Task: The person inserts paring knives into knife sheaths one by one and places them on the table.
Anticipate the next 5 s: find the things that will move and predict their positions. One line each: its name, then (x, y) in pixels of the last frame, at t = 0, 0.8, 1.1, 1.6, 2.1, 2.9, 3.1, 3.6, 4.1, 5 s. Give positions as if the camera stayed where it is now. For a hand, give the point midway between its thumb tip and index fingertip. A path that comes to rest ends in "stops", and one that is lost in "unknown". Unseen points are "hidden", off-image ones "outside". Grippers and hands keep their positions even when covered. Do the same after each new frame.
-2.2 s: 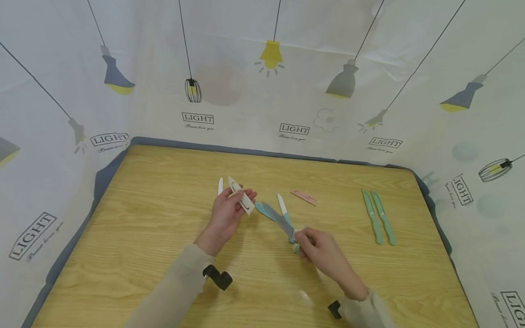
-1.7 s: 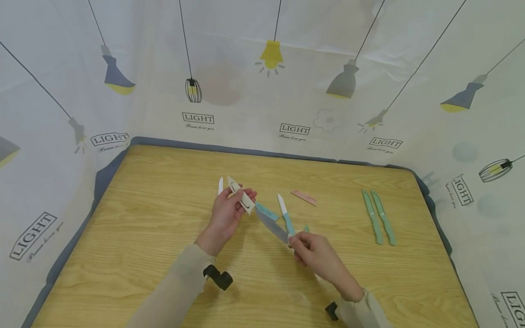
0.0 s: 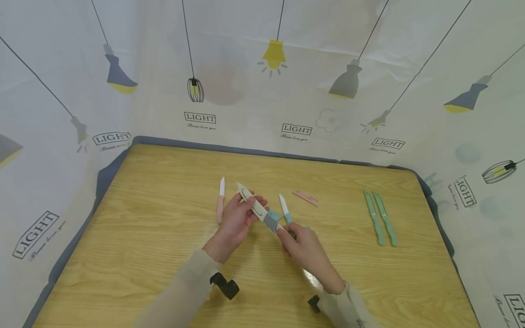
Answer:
cream-handled steel knife: (280, 231) (277, 226) (277, 224) (275, 223) (274, 221) (275, 227) (275, 228) (312, 224) (352, 220) (358, 216)
cream knife sheath: (253, 202) (255, 204) (255, 204) (256, 204) (257, 204) (256, 209) (257, 209) (302, 199) (345, 200) (354, 198)
left hand: (255, 193) (257, 194) (258, 194) (259, 194) (259, 195) (257, 198) (260, 199) (246, 196) (225, 192) (223, 196)
right hand: (279, 231) (275, 227) (274, 226) (273, 223) (272, 221) (274, 225) (276, 228) (309, 225) (350, 227) (355, 222)

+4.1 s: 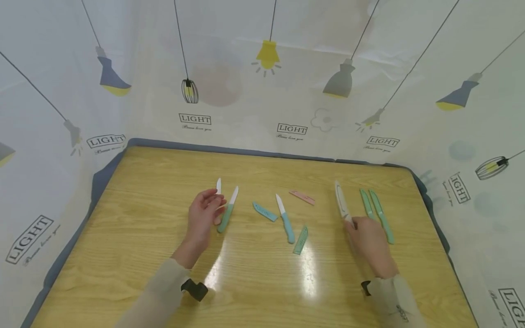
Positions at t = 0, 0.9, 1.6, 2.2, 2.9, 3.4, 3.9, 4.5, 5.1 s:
blue knife sheath: (265, 212) (265, 212) (265, 212) (268, 214) (259, 220) (260, 224) (258, 207) (256, 209) (252, 208)
left hand: (221, 193) (219, 197) (249, 205) (264, 208) (261, 210) (258, 209) (255, 209) (254, 208) (257, 203)
right hand: (346, 225) (351, 220) (352, 214) (347, 217) (345, 218) (346, 218) (345, 216) (343, 215) (333, 214)

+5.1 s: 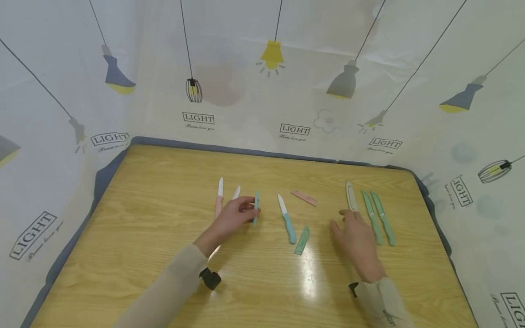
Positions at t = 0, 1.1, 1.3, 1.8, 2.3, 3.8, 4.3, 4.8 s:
blue-handled paring knife: (287, 218) (287, 218) (287, 218) (286, 217) (287, 217) (281, 228) (278, 230) (276, 230)
blue knife sheath: (256, 208) (241, 211) (240, 211) (239, 211) (240, 210) (246, 202) stops
left hand: (259, 203) (247, 204) (246, 204) (245, 204) (245, 203) (249, 195) (251, 194) (254, 194)
right hand: (335, 215) (294, 215) (289, 216) (288, 220) (289, 220) (283, 229) (279, 230) (278, 231)

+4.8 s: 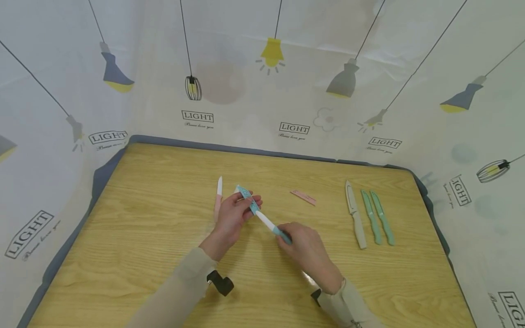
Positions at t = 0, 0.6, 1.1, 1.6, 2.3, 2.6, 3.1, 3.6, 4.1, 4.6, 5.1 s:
blue-handled paring knife: (276, 230) (275, 228) (275, 227) (275, 227) (274, 224) (274, 223) (278, 221) (314, 214) (337, 212) stops
blue knife sheath: (249, 200) (252, 200) (255, 201) (258, 203) (261, 204) (263, 205) (267, 205) (303, 198) (331, 196) (336, 197) (336, 199)
left hand: (254, 193) (256, 193) (258, 194) (261, 196) (266, 197) (268, 199) (268, 199) (250, 198) (233, 196) (219, 197) (213, 196)
right hand: (278, 230) (276, 229) (275, 227) (277, 228) (276, 227) (276, 225) (280, 223) (312, 215) (333, 211) (339, 213) (340, 217)

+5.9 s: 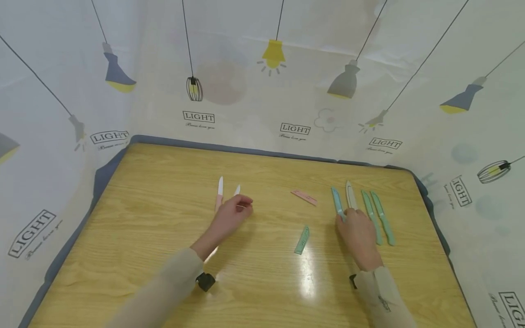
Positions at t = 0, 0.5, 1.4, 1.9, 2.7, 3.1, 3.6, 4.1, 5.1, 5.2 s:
green knife sheath: (302, 241) (302, 241) (302, 231) (302, 226) (257, 211) (228, 210) (204, 206) (199, 207) (197, 211) (197, 211)
left hand: (253, 202) (294, 221) (297, 232) (295, 231) (259, 209) (233, 202) (209, 201) (204, 202) stops
right hand: (340, 212) (341, 215) (341, 216) (340, 216) (313, 214) (288, 213) (257, 211) (240, 209) stops

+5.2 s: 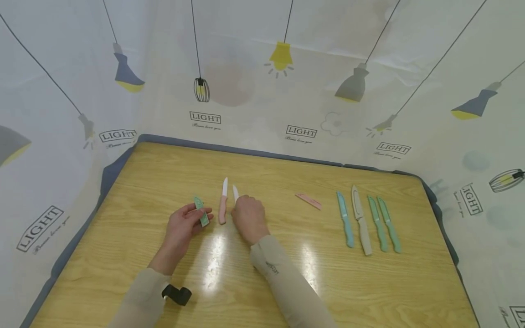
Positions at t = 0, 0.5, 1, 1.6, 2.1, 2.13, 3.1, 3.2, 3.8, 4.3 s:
green-handled paring knife with white blade: (238, 202) (243, 208) (259, 220) (278, 233) (280, 237) stops
green knife sheath: (201, 211) (203, 211) (215, 208) (235, 207) (245, 206) (246, 206) (253, 206) (254, 206) stops
left hand: (207, 205) (208, 203) (220, 201) (241, 201) (250, 199) (250, 199) (256, 200) (257, 200) (261, 202) (262, 202)
right hand: (241, 209) (245, 213) (262, 221) (276, 231) stops

